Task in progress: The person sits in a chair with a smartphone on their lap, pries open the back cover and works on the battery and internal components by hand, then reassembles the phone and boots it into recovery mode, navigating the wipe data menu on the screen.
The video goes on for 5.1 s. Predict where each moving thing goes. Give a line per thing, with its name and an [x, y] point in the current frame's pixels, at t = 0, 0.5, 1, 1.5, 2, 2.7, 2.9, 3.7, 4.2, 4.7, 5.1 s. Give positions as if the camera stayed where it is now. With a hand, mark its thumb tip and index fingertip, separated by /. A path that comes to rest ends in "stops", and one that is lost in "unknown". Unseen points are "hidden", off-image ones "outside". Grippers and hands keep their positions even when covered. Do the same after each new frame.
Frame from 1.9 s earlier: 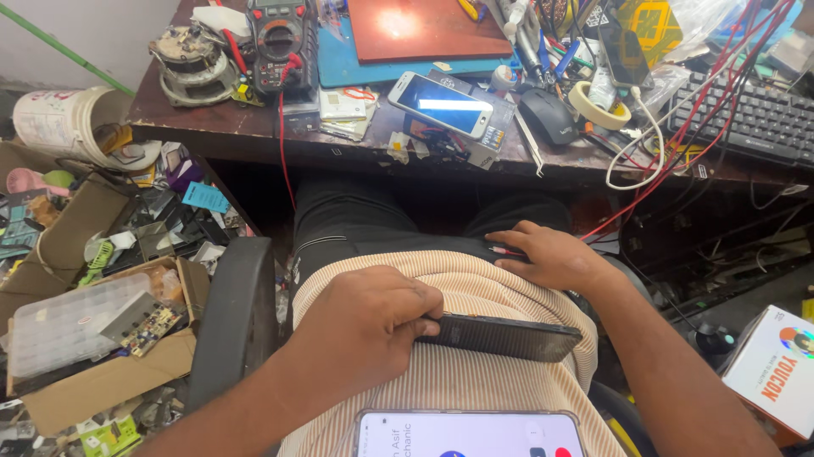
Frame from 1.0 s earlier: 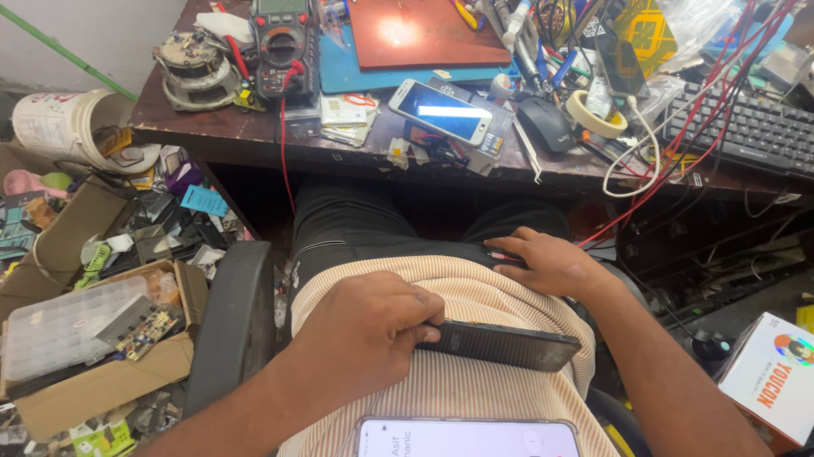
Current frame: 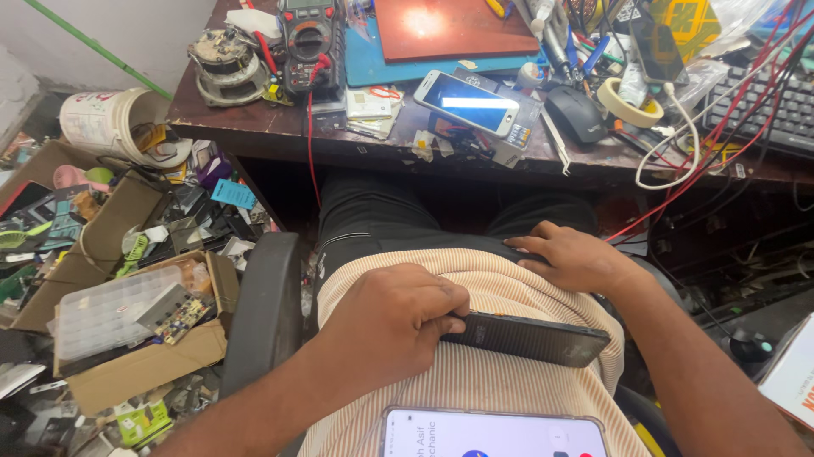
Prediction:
black Realme smartphone with exposed back: [524, 338] [526, 340] [516, 325] [508, 299] [488, 236] [505, 221] [517, 226] [558, 283] [576, 313] [575, 320] [579, 320]
left hand: [459, 325]/[457, 313] [459, 326]/[460, 314] [461, 320]/[468, 278] [455, 280]/[467, 241] [516, 172]/[559, 138] [421, 102]/[436, 96] [415, 182]/[442, 205] [489, 357]/[504, 312] [491, 376]/[514, 328] [484, 375]/[509, 305] [492, 377]/[518, 305]
right hand: [520, 265]/[511, 241] [519, 266]/[510, 241] [519, 266]/[510, 241] [551, 233]/[512, 211] [526, 275]/[491, 229] [565, 213]/[493, 214] [571, 229]/[492, 216] [539, 341]/[544, 280] [563, 374]/[569, 316] [565, 365]/[579, 332] [571, 374]/[586, 339]

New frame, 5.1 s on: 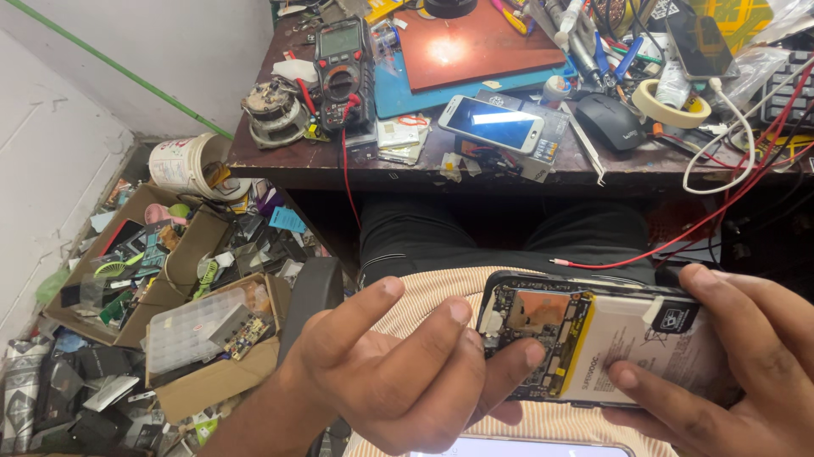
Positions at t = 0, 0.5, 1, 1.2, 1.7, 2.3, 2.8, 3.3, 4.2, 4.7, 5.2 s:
black Realme smartphone with exposed back: [603, 340] [607, 348] [606, 343] [605, 345] [605, 342] [601, 337] [602, 333] [601, 331] [601, 324] stops
left hand: [506, 397]/[526, 327] [512, 387]/[517, 339] [521, 376]/[499, 356] [511, 393]/[514, 338] [512, 387]/[513, 336] [518, 374]/[503, 360] [516, 353]/[481, 367] [506, 358]/[466, 376] [503, 355]/[528, 321] stops
right hand: [608, 396]/[616, 359] [613, 406]/[619, 368] [616, 406]/[622, 365] [616, 406]/[620, 361] [620, 403]/[621, 358] [615, 403]/[622, 352] [620, 404]/[621, 347] [615, 400]/[618, 345] [609, 382]/[606, 337] stops

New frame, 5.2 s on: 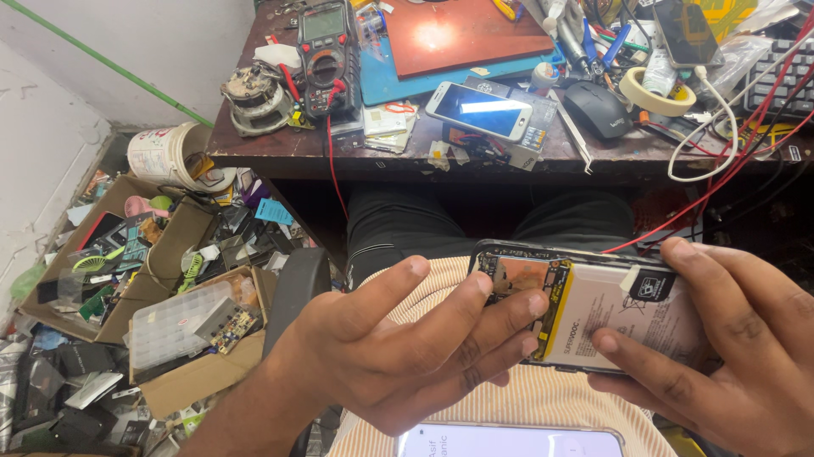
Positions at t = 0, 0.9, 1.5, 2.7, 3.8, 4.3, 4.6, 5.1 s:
black Realme smartphone with exposed back: [590, 310] [589, 310] [570, 313] [570, 312] [602, 334] [606, 329] stops
left hand: [491, 339]/[522, 310] [491, 336]/[519, 320] [497, 332]/[564, 359] [499, 372]/[545, 328] [436, 358]/[444, 361] [436, 360]/[460, 363] [436, 362]/[464, 365] [436, 362]/[455, 357]
right hand: [595, 363]/[596, 324] [594, 366]/[594, 324] [590, 363]/[582, 325] [588, 360]/[585, 322] [626, 387]/[631, 346] [632, 368]/[633, 341] [626, 371]/[631, 343] [634, 364]/[628, 337]

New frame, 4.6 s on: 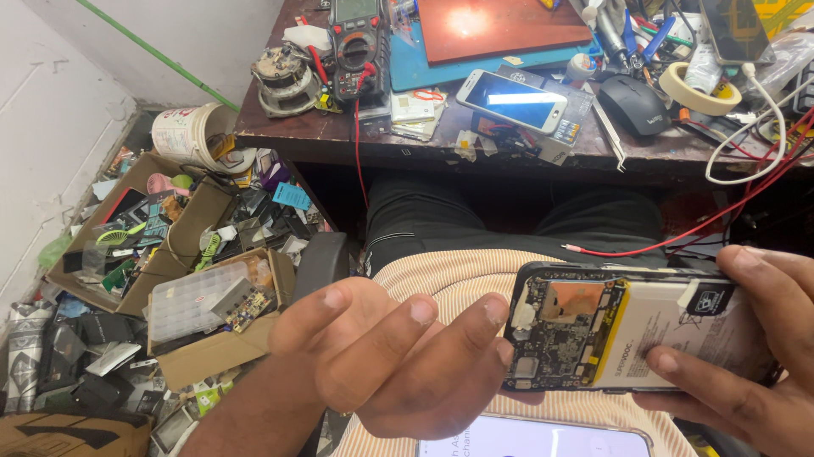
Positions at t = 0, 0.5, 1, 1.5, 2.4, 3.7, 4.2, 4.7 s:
black Realme smartphone with exposed back: [637, 328] [636, 327] [635, 325] [634, 325] [627, 316] [623, 325] [585, 226] [596, 257]
left hand: [468, 351]/[497, 355] [467, 351]/[487, 347] [469, 347]/[480, 347] [467, 345]/[478, 346] [467, 334]/[475, 333] [520, 377]/[495, 346] [526, 324]/[504, 273] [566, 306]/[544, 184]
right hand: [651, 374]/[662, 345] [660, 368]/[658, 339] [651, 381]/[655, 341] [686, 362]/[662, 333] [651, 371]/[653, 326] [632, 388]/[638, 334] [675, 231]/[558, 232] [614, 279]/[551, 256]

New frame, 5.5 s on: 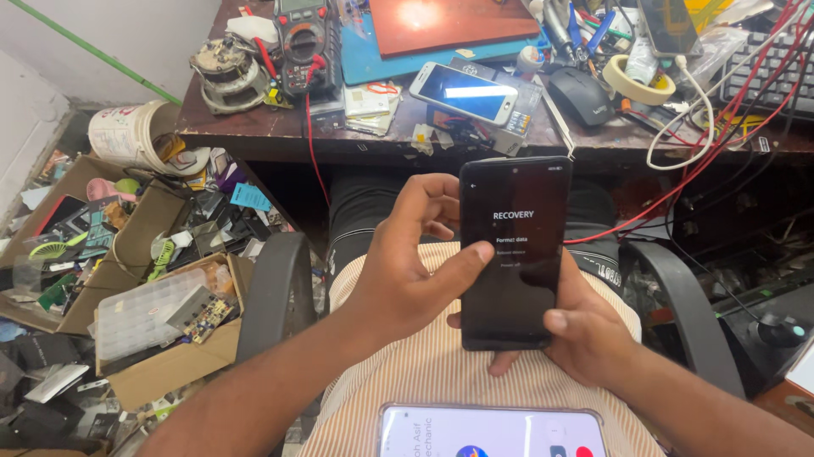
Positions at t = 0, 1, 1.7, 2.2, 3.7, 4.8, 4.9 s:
black Realme smartphone with exposed back: [513, 254] [507, 258] [509, 259] [500, 260] [502, 256] [547, 242] [540, 243]
left hand: [482, 251]/[463, 190] [498, 255]/[458, 203] [445, 226]/[455, 209] [441, 213]/[436, 213] [446, 213]/[438, 210] [455, 199]/[438, 221] [479, 234]/[462, 246]
right hand: [550, 310]/[506, 234] [522, 323]/[513, 246] [524, 328]/[515, 239] [523, 334]/[507, 247] [548, 346]/[508, 236] [549, 333]/[523, 233] [548, 336]/[520, 239]

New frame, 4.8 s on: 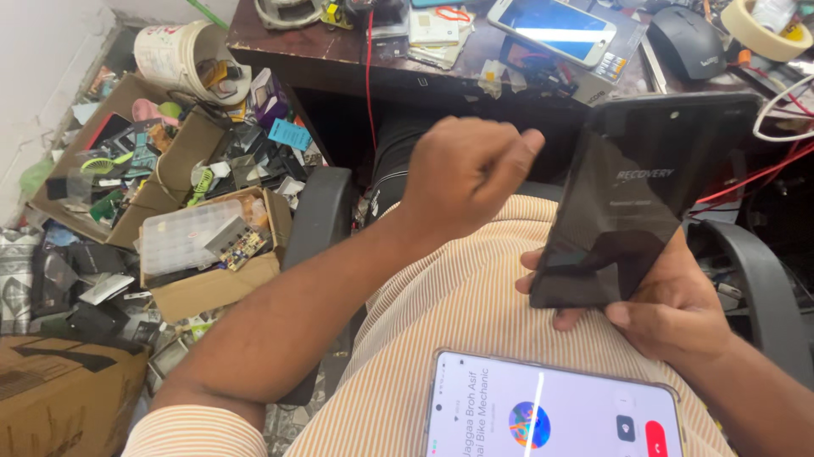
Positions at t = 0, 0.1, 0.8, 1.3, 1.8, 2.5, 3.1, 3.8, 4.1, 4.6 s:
black Realme smartphone with exposed back: [630, 206] [620, 206] [552, 218] [557, 214] [555, 215] [556, 208] [558, 210] [551, 212] stops
left hand: [531, 145]/[503, 171] [544, 191]/[520, 203] [510, 230]/[508, 222] [504, 227]/[490, 225] [494, 219]/[488, 215] [488, 217]/[480, 212] [488, 218]/[483, 211] stops
right hand: [613, 304]/[602, 193] [610, 307]/[596, 200] [576, 301]/[558, 203] [589, 301]/[560, 196] [582, 299]/[557, 191] [576, 290]/[557, 190] [580, 289]/[560, 190] [577, 291]/[551, 191] [575, 289]/[553, 190] [571, 290]/[546, 189]

